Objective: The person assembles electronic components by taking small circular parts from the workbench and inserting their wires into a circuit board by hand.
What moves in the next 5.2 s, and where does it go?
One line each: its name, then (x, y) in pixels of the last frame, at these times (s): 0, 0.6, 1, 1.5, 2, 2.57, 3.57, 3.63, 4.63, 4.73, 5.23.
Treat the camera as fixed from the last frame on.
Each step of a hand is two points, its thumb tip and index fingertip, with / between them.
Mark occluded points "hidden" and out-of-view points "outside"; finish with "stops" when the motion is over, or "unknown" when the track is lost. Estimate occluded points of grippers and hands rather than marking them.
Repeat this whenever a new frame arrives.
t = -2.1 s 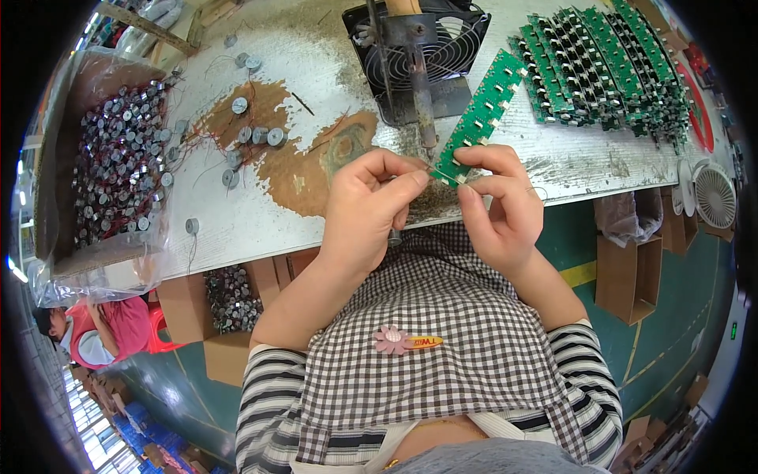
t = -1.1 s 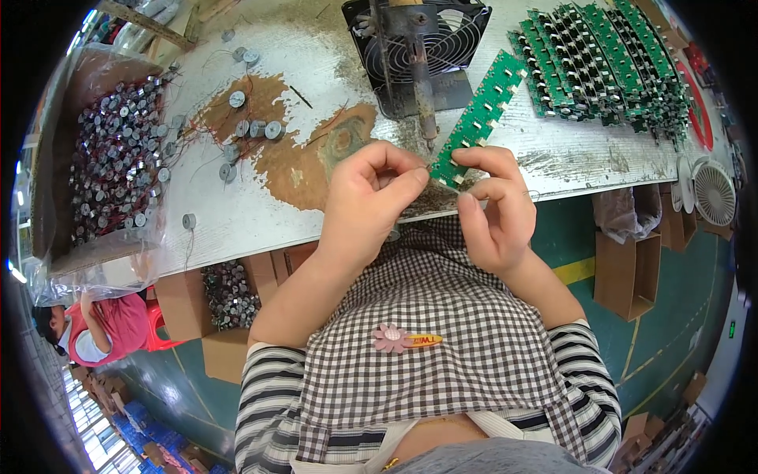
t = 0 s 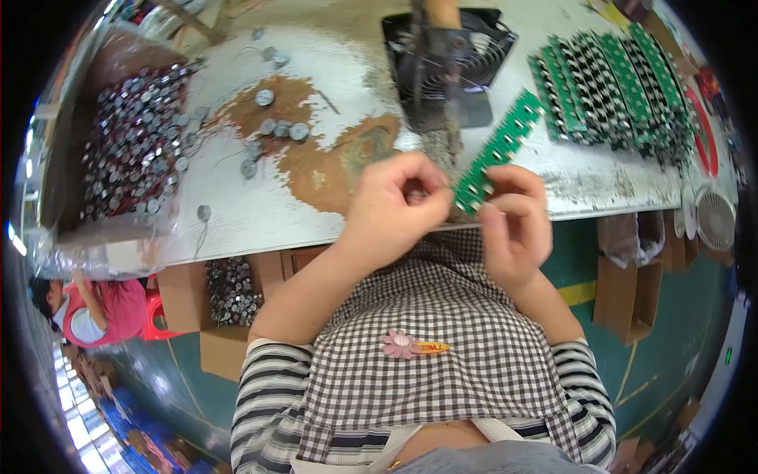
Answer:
green circuit board strip: (500, 148) (495, 164) (494, 163) (489, 161) (488, 153) (488, 152) (486, 145) (486, 148) (484, 159) (482, 154) (490, 147)
small round wired motor: (397, 188) (388, 136) stops
small round wired motor: (269, 53) (269, 53) hidden hidden hidden (396, 246) hidden hidden hidden hidden hidden
thin solder wire: hidden hidden hidden hidden hidden (467, 197) (460, 191) (461, 194) hidden hidden (464, 175)
left hand: (449, 196)/(439, 193) (258, 90)/(248, 98) (261, 44)/(259, 43) (239, 48)/(242, 46) (340, 171)/(341, 169) (428, 189)/(427, 189) (439, 181)/(434, 182) (440, 182)/(435, 183) (447, 191)/(437, 192) (442, 185)/(435, 185) (446, 176)/(439, 177)
right hand: (483, 202)/(492, 202) (498, 189)/(500, 194) (494, 191)/(497, 196) (485, 192)/(491, 198) (485, 190)/(491, 194) (474, 199)/(485, 199) (469, 197)/(479, 197) (468, 200)/(478, 198) (478, 192)/(488, 192) (473, 189)/(482, 190) (471, 181)/(482, 181)

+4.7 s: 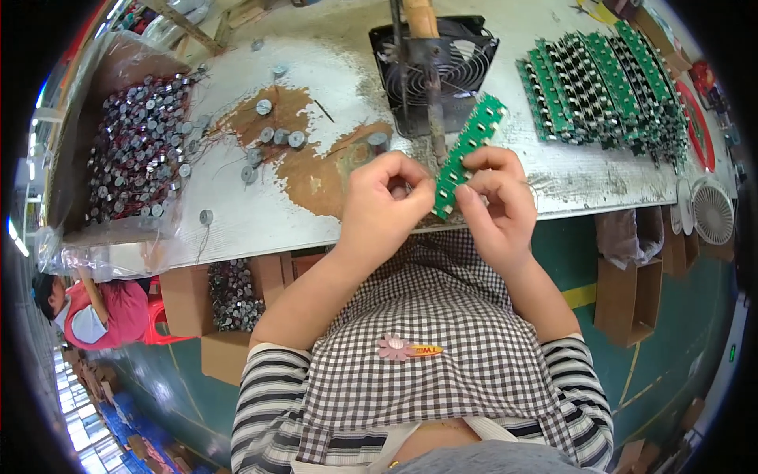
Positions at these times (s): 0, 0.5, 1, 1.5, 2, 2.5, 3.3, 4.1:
small round wired motor: (280, 71) (280, 71) (280, 71) (280, 71) (324, 151) (371, 257) hidden hidden
thin solder wire: hidden (451, 175) hidden hidden hidden (452, 173) (452, 183) (450, 196)
left hand: (431, 185)/(424, 186) (434, 176)/(427, 177) (435, 193)/(426, 194) (276, 75)/(269, 78) (300, 110)/(300, 98) (367, 180)/(372, 173) (427, 178)/(423, 179) (432, 185)/(424, 185)
right hand: (460, 189)/(468, 189) (458, 181)/(468, 180) (476, 182)/(483, 183) (477, 175)/(481, 182) (479, 168)/(483, 178) (463, 185)/(467, 185) (460, 192)/(468, 189) (457, 203)/(468, 199)

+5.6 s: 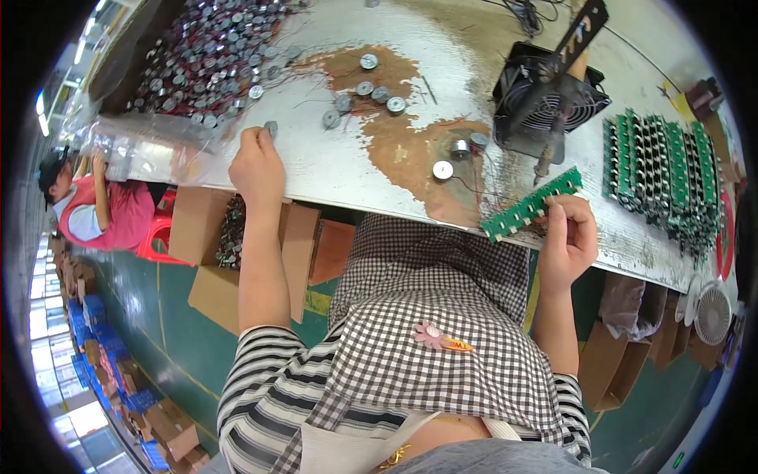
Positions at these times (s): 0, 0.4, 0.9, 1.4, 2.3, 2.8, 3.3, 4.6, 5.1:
small round wired motor: (271, 128) (336, 163) (444, 231) hidden hidden hidden hidden hidden hidden
small round wired motor: (368, 62) (368, 62) (368, 62) (368, 62) (368, 62) (368, 62) (368, 62) (420, 213) hidden
thin solder wire: hidden hidden (540, 212) (528, 204) (528, 210) (529, 205) (529, 201) (549, 208) (529, 210)
left hand: (267, 131)/(265, 132) (303, 76)/(294, 63) (467, 188)/(464, 194) (511, 192)/(504, 192) (514, 202)/(507, 202) (516, 202)/(506, 206) (512, 202)/(506, 203) (453, 152)/(453, 151) (510, 199)/(503, 196)
right hand: (557, 207)/(555, 208) (553, 210)/(554, 212) (541, 216)/(548, 217) (532, 214)/(541, 216) (532, 219)/(540, 218) (533, 214)/(540, 214) (531, 211)/(541, 212) (553, 214)/(554, 213) (533, 220)/(540, 219)

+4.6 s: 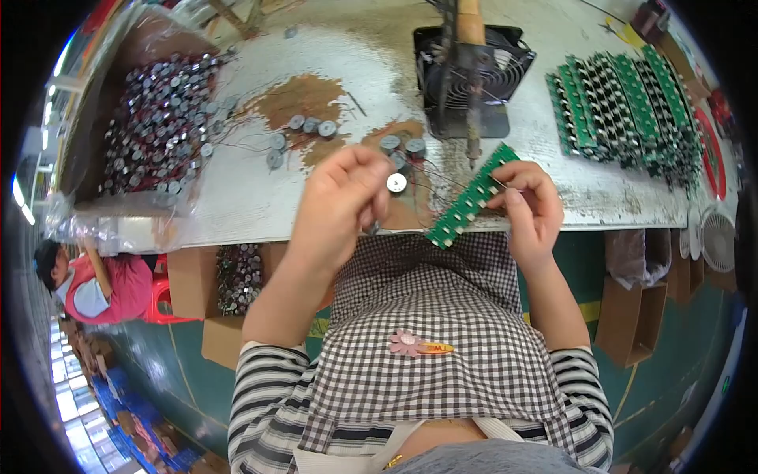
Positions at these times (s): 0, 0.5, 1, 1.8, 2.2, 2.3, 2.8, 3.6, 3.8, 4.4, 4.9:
green circuit board strip: (473, 197) (469, 197) (470, 189) (469, 200) (474, 212) (473, 209) (469, 209) (471, 206) (468, 206) (459, 212) (463, 211)
small round wired motor: (311, 124) (311, 124) (311, 124) (311, 124) (311, 124) (311, 124) (311, 124) (338, 178) hidden hidden hidden
thin solder wire: (500, 184) (476, 193) (474, 178) (473, 184) hidden hidden hidden hidden hidden (479, 195) (478, 191)
left hand: (377, 160)/(380, 159) (454, 187)/(447, 186) (460, 173)/(455, 174) (460, 183)/(454, 182) (455, 173)/(448, 162) (386, 125)/(375, 110) (318, 85)/(307, 95) (329, 131)/(344, 120) (362, 157)/(376, 142) (445, 188)/(442, 190) (458, 186)/(450, 187)
right hand: (507, 189)/(507, 187) (484, 202)/(491, 198) (483, 189)/(489, 186) (480, 194)/(486, 193) (508, 184)/(513, 185) (514, 180)/(516, 184) (505, 178)/(506, 182) (495, 182)/(499, 183) (499, 182)/(504, 185) (485, 203)/(492, 202) (485, 198)/(493, 197)

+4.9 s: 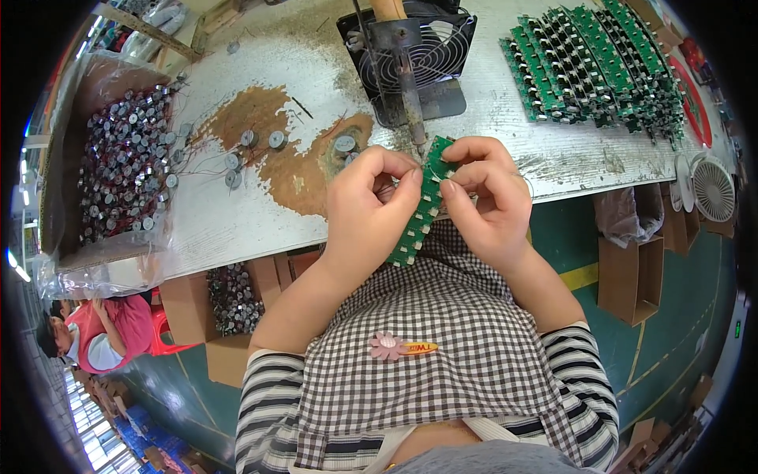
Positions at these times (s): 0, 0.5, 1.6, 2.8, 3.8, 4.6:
thin solder wire: (436, 177) (428, 168) (430, 161) (431, 165) (431, 164) hidden
left hand: (415, 175)/(406, 177) (415, 168)/(408, 171) (409, 158)/(404, 158) (412, 169)/(407, 169) (414, 161)/(403, 161) (396, 158)/(384, 140)

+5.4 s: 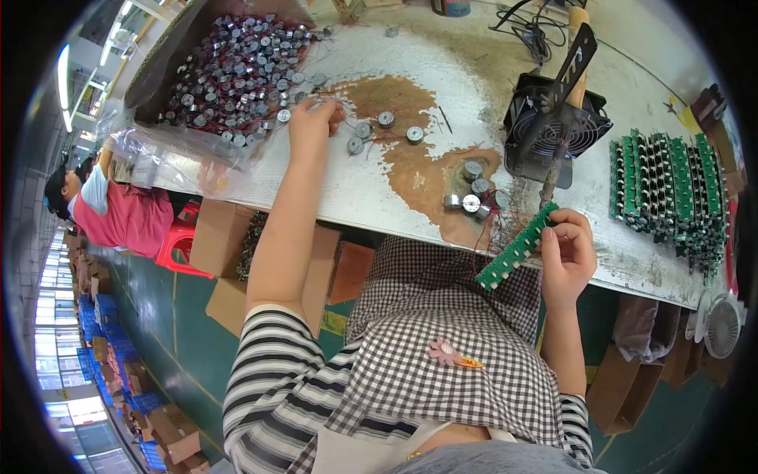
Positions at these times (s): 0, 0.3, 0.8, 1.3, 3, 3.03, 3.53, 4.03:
green circuit board strip: (519, 246) (519, 246) (516, 250) (509, 247) (504, 252) (504, 250) (504, 254) (472, 235)
small round wired motor: (386, 118) (387, 119) (363, 85) (460, 255) hidden hidden hidden hidden
thin solder wire: hidden hidden hidden (540, 240) (536, 219) (536, 218) (536, 228) hidden
left hand: (332, 98)/(326, 95) (340, 89)/(336, 84) (328, 43)/(330, 39) (503, 213)/(501, 211) (522, 213)/(518, 210) (523, 211)/(519, 209) (506, 200)/(511, 176) (420, 219)/(435, 207)
right hand: (546, 230)/(551, 235) (546, 230)/(551, 233) (544, 231)/(549, 234) (536, 243)/(546, 243) (537, 231)/(542, 231) (538, 229)/(543, 230) (536, 235)/(546, 235) (523, 276)/(531, 266)

